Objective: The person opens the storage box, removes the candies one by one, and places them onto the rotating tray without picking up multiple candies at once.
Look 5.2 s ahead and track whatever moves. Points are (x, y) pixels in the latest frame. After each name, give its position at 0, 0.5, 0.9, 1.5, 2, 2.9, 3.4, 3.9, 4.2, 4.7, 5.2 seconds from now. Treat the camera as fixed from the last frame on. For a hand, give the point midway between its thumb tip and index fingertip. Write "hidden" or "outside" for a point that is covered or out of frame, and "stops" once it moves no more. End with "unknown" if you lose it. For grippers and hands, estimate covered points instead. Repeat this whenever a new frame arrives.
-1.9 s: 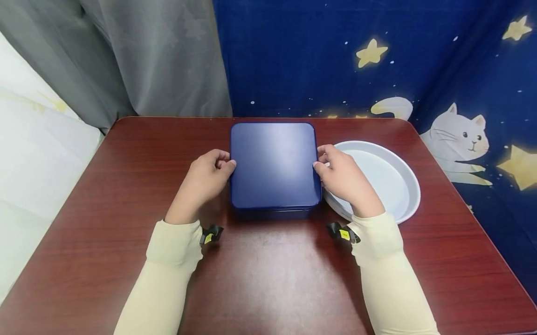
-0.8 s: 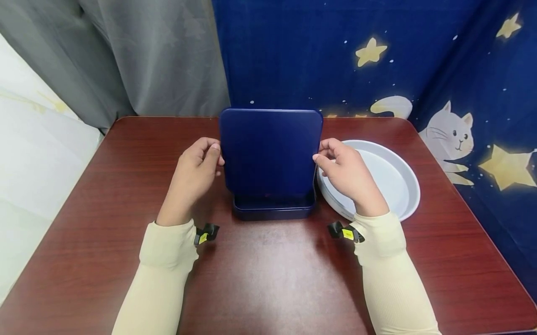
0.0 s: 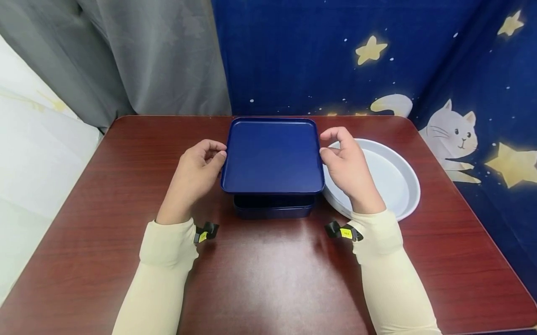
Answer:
dark blue square box lid: (273, 156) (271, 153) (263, 156) (221, 152) (189, 165) (175, 183) (179, 189) stops
left hand: (220, 151) (219, 147) (211, 150) (171, 145) (140, 160) (133, 180) (141, 182) (154, 168) (191, 157) (229, 145) (235, 152)
right hand: (318, 141) (313, 139) (303, 146) (261, 145) (228, 154) (192, 184) (192, 193) (191, 193) (206, 181) (256, 152) (284, 146)

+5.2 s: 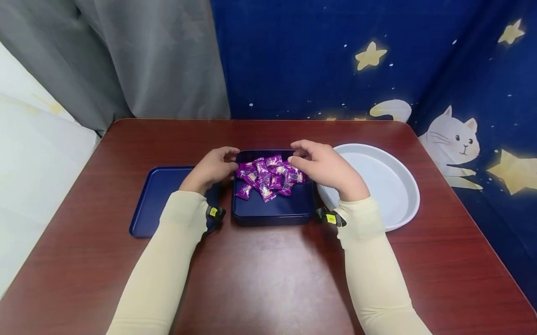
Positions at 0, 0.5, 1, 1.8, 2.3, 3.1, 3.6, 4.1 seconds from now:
dark blue square storage box: (274, 187) (276, 199) (282, 210) stops
left hand: (233, 159) (235, 169) (240, 180) stops
right hand: (285, 154) (285, 157) (277, 167) (263, 187) (270, 188) (275, 194) stops

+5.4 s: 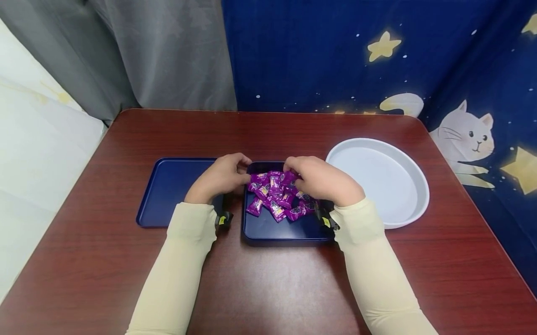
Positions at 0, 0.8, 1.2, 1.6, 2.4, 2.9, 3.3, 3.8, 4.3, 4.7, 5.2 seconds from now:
purple wrapped candy: (290, 178) (312, 162) (339, 155) (353, 159) (355, 166) (359, 172) stops
right hand: (285, 177) (308, 163) (337, 156) (349, 161) (353, 167) (354, 162) (342, 156) (318, 158) (290, 172) (280, 181) (286, 185)

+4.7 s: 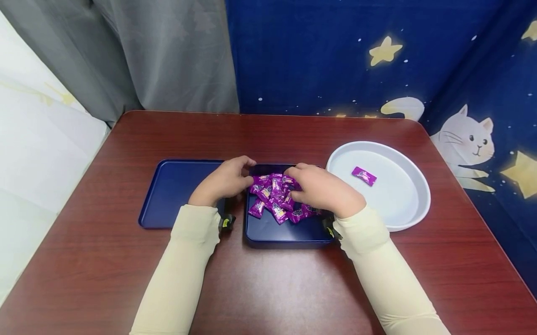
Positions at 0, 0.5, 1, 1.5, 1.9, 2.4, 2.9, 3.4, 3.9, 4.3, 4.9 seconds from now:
right hand: (283, 186) (288, 190) (291, 193) (291, 191) (292, 192) (291, 191) (288, 189) (285, 186) (284, 185) (285, 185) (292, 185)

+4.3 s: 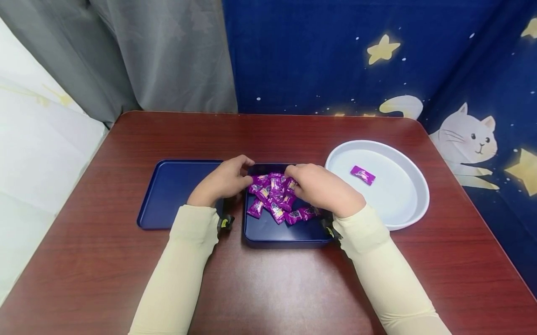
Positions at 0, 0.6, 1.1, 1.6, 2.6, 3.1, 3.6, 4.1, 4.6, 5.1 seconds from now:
purple wrapped candy: (290, 183) (297, 183) (317, 181) (330, 177) (362, 167) (363, 172) (362, 175) (366, 173) stops
right hand: (283, 184) (290, 183) (308, 180) (321, 177) (353, 169) (356, 173) (356, 176) (358, 173) (357, 168) (347, 165)

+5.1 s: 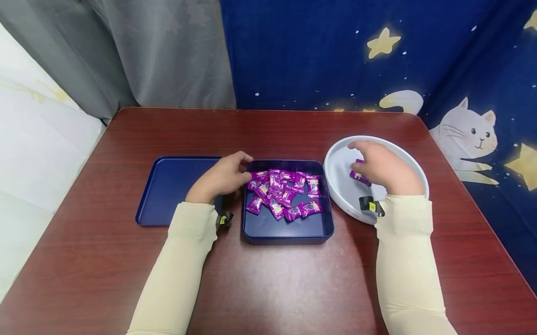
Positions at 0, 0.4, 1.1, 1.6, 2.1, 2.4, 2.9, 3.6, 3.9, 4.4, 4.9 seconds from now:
purple wrapped candy: (285, 197) (285, 197) (285, 197) (285, 197) (285, 197) (285, 197) (286, 198) (285, 196) (285, 195) (279, 184) (281, 177)
right hand: (346, 159) (331, 161) (300, 170) (281, 184) (280, 195) (280, 200) (281, 202) (282, 199) (281, 196) (272, 181) (275, 176)

